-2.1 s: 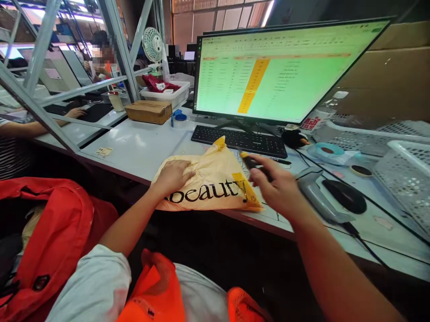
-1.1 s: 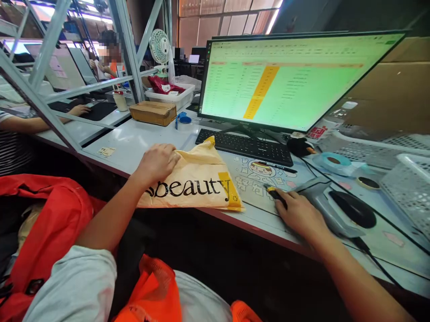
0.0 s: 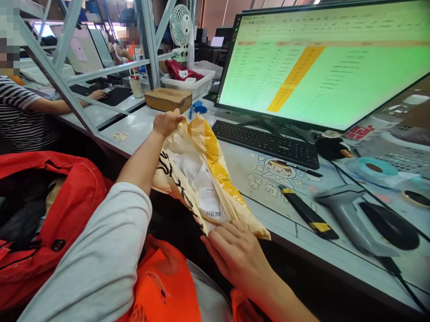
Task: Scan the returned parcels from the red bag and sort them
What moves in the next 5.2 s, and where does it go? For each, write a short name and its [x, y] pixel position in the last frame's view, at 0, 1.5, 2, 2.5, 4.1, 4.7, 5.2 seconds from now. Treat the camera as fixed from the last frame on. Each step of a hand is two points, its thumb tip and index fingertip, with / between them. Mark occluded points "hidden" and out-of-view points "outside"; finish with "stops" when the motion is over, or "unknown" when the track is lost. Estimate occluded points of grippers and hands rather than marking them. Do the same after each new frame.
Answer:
white and cream pouch: [200, 186] [210, 161] [208, 185] [222, 178] [194, 165] [168, 159] [216, 193]
white and cream pouch: hidden hidden [228, 220] hidden [239, 198] stops
gray barcode scanner: [353, 219] [353, 219] [353, 219] [353, 219] [388, 180] [357, 181] [343, 181]
left hand: [188, 117]/[180, 119] [185, 132]/[182, 141] [206, 152]/[203, 154] [220, 145]/[217, 145] [180, 121]/[187, 135] [168, 122]/[182, 130] [214, 148]/[213, 158]

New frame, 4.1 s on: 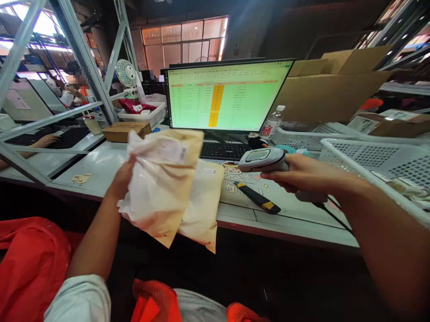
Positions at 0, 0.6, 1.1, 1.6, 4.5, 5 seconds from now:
white and cream pouch: [161, 186] [133, 188] [187, 206] [182, 209] hidden hidden
white and cream pouch: [202, 204] [202, 204] [202, 204] [216, 227] hidden hidden
gray barcode scanner: [270, 164] [267, 166] [265, 167] hidden [274, 185] [274, 185]
left hand: [136, 152]/[148, 162] [124, 157]/[141, 159] [174, 167]/[177, 175] [175, 176]/[174, 179] unknown

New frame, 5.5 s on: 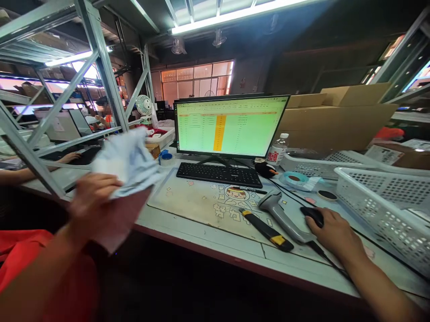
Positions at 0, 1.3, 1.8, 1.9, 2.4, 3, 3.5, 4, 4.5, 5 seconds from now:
black and yellow utility knife: [266, 230] [266, 230] [266, 230] [266, 230] [266, 230] [266, 230] [266, 230] [254, 219] [231, 177] [204, 236]
gray barcode scanner: [282, 216] [274, 209] [261, 176] [242, 176] [246, 181] [258, 183] [263, 196] [271, 213] stops
black computer mouse: [312, 216] [317, 223] stops
gray plastic mailer bag: [124, 183] [191, 214] [189, 213] [189, 214] [190, 216] [189, 213] [191, 212] [191, 179] [189, 186] [183, 195]
left hand: [121, 185]/[118, 186] [184, 230]/[187, 214] [183, 231]/[186, 218] [183, 230]/[186, 217] [183, 230]/[185, 219] [180, 223]/[183, 220] [179, 222]/[183, 221] [159, 165]/[159, 171] [167, 171]/[164, 175] unknown
right hand: [307, 215]/[310, 209] [272, 218]/[287, 217] [263, 194]/[280, 200] [253, 193]/[264, 189] [248, 190]/[256, 195] [255, 186]/[255, 178] [231, 185]/[236, 181] [249, 216]/[248, 205] [240, 181]/[236, 164] [215, 241]/[202, 222]

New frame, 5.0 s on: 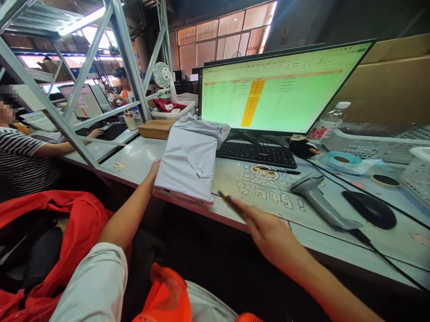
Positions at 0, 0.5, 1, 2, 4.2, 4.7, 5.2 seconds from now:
black and yellow utility knife: [235, 208] [275, 196] [278, 199] [284, 205] [284, 205] [284, 205] [291, 204]
gray plastic mailer bag: [210, 171] [203, 180] [203, 177] [194, 163] hidden hidden hidden
pink cardboard box: hidden hidden hidden [192, 197] [209, 177] [210, 175] [186, 167]
right hand: [244, 214]/[229, 197] [258, 178]/[254, 171] [194, 167]/[190, 159] [182, 185]/[180, 167] unknown

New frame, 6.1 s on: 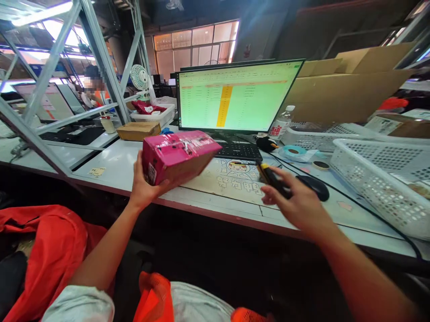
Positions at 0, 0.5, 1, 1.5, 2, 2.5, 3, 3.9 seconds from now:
black and yellow utility knife: [275, 182] [268, 182] [288, 171] [189, 157] [275, 178] [258, 195] stops
pink cardboard box: [180, 157] [205, 182] [210, 182] [213, 186] [203, 184] [207, 182] [208, 181] [209, 175]
left hand: [170, 179]/[142, 150] [180, 198]/[173, 170] [179, 196]/[176, 168] [177, 198]/[182, 171] [175, 183]/[169, 150] [207, 187]/[202, 177] [209, 187]/[200, 183] [200, 187]/[199, 178]
right hand: [257, 185]/[257, 170] [246, 166]/[247, 171] [270, 172]/[265, 170] [191, 161]/[194, 161] [279, 183]/[273, 176] unknown

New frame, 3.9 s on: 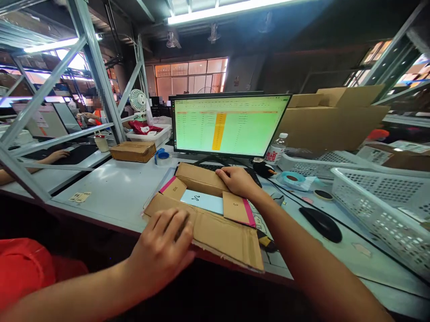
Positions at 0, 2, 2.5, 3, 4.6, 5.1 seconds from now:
gray barcode scanner: [287, 225] [287, 225] [287, 225] [287, 225] [269, 208] [261, 217]
small white product box: [203, 201] hidden hidden [189, 190] [175, 185] [178, 188]

